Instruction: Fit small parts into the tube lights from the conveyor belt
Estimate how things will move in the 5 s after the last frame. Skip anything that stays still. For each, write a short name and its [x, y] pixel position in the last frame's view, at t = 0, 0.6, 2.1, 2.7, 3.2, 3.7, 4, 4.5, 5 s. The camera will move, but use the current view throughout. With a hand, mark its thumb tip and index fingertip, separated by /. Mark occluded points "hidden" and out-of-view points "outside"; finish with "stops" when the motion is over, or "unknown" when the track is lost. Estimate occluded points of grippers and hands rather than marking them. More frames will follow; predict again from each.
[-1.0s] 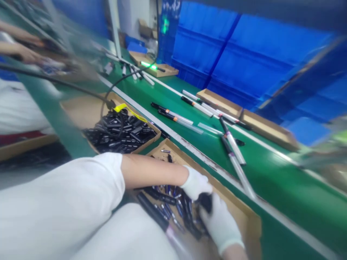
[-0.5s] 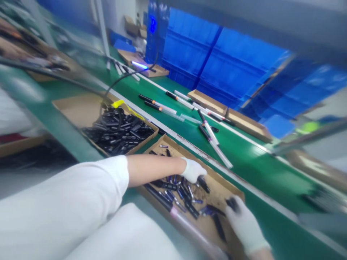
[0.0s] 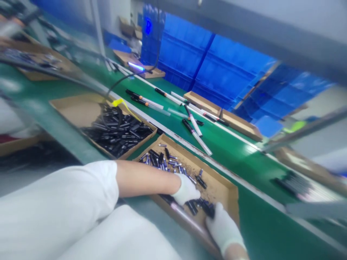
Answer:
handful of black plastic caps: [209, 209] [202, 206] [212, 187] [204, 189] [212, 181] hidden hidden hidden hidden
black plastic cap: [181, 159] [157, 133] hidden hidden hidden hidden hidden hidden hidden
left hand: [196, 202]/[197, 196] [152, 141]/[158, 135] [148, 157]/[162, 149] [161, 152]/[171, 146] [147, 170]/[149, 169] unknown
right hand: [213, 215]/[212, 211] [205, 205]/[203, 197] [208, 186]/[208, 183] [197, 188]/[202, 180] [207, 181]/[208, 176] unknown

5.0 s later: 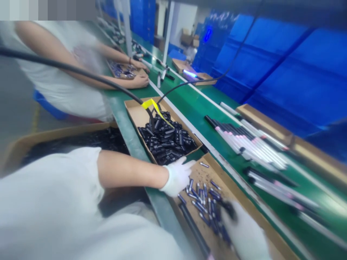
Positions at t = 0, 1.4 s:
left hand: [179, 192]/[183, 184] [185, 132]/[188, 130]
right hand: [223, 206]/[222, 201] [229, 155]/[231, 145]

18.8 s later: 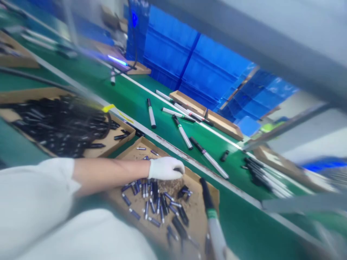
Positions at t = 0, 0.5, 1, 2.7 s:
tube light with green ring: hidden [220, 201] [218, 188] hidden
left hand: [180, 175]/[183, 174] [193, 185]/[201, 172] [194, 180]/[200, 168] [179, 149]/[187, 143]

